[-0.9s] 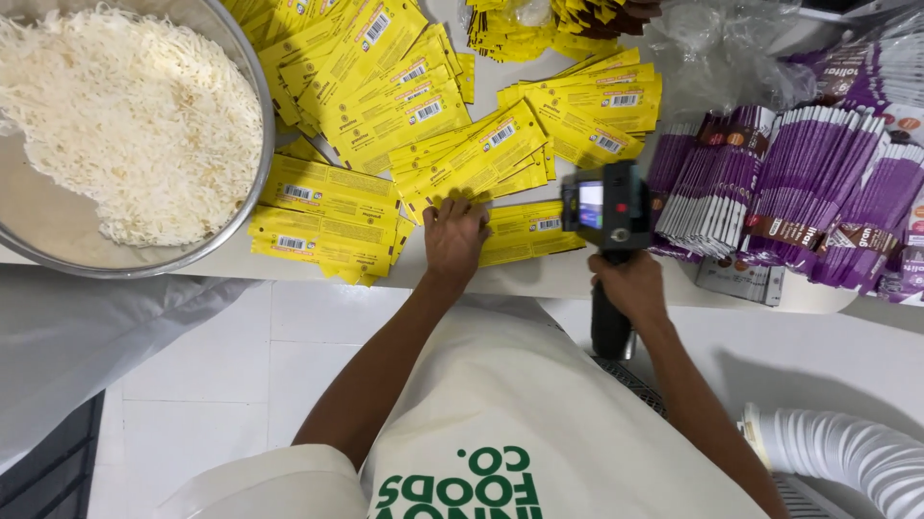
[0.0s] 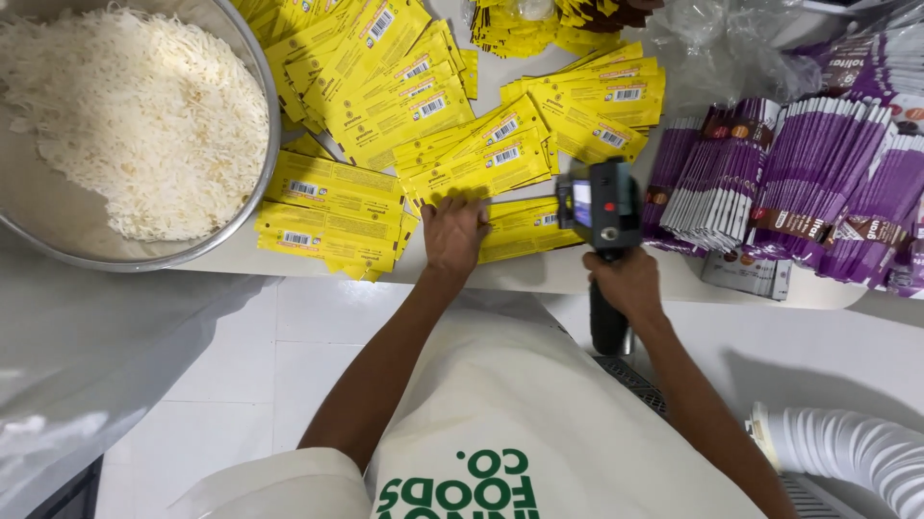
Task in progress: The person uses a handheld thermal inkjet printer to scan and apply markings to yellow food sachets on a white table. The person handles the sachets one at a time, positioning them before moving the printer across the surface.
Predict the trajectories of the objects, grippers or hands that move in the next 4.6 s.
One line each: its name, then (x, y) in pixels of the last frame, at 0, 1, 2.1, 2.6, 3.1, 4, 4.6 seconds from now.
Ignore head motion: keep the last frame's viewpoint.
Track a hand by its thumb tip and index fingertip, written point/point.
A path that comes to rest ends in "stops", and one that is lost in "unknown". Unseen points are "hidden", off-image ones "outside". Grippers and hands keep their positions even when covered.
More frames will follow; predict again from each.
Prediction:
black handheld inkjet printer: (605, 216) (631, 223) (672, 222) (644, 216) (558, 216) (565, 218) (638, 217)
bunch of yellow sachets: (475, 154) (488, 150) (560, 125) (574, 120) stops
yellow sachet with barcode: (523, 228) (523, 228) (523, 228) (531, 225) (511, 231) (480, 166) (480, 166)
yellow sachet with barcode: hidden hidden hidden hidden hidden (509, 230) (516, 200)
left hand: (486, 228)/(481, 223) (484, 189)/(470, 128) (561, 157)/(573, 87) (505, 213)/(505, 204) (497, 232)/(492, 219) (494, 233)/(490, 218) (472, 208)/(469, 206)
right hand: (579, 260)/(597, 265) (601, 265)/(611, 279) (629, 264)/(643, 275) (613, 258)/(621, 276) (542, 262)/(557, 269) (547, 266)/(561, 273) (595, 264)/(615, 273)

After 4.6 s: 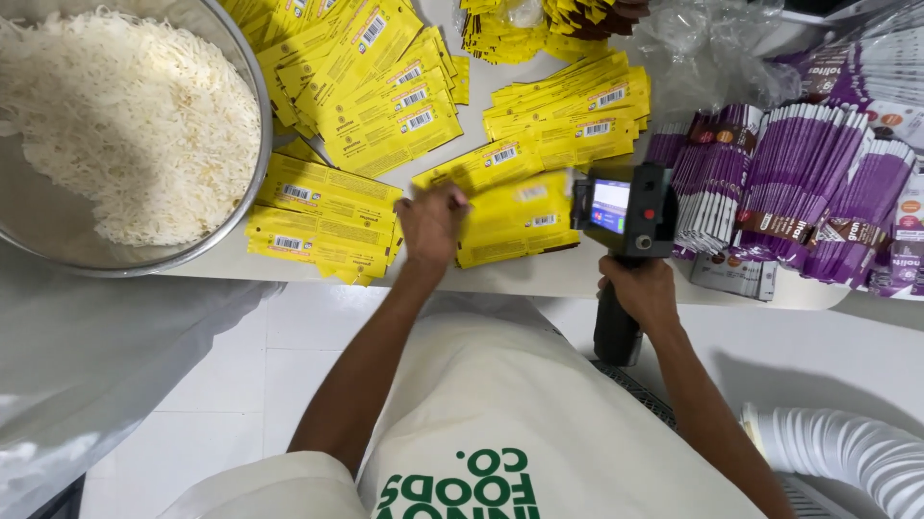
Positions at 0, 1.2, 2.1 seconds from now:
black handheld inkjet printer: (628, 218) (618, 223) (593, 214)
yellow sachet with barcode: (517, 235) (480, 169) (456, 166)
left hand: (465, 210)/(462, 208) (443, 188)/(437, 172) (478, 228)/(474, 222)
right hand: (587, 264)/(607, 273) (581, 269)/(595, 281) (564, 260)/(579, 274)

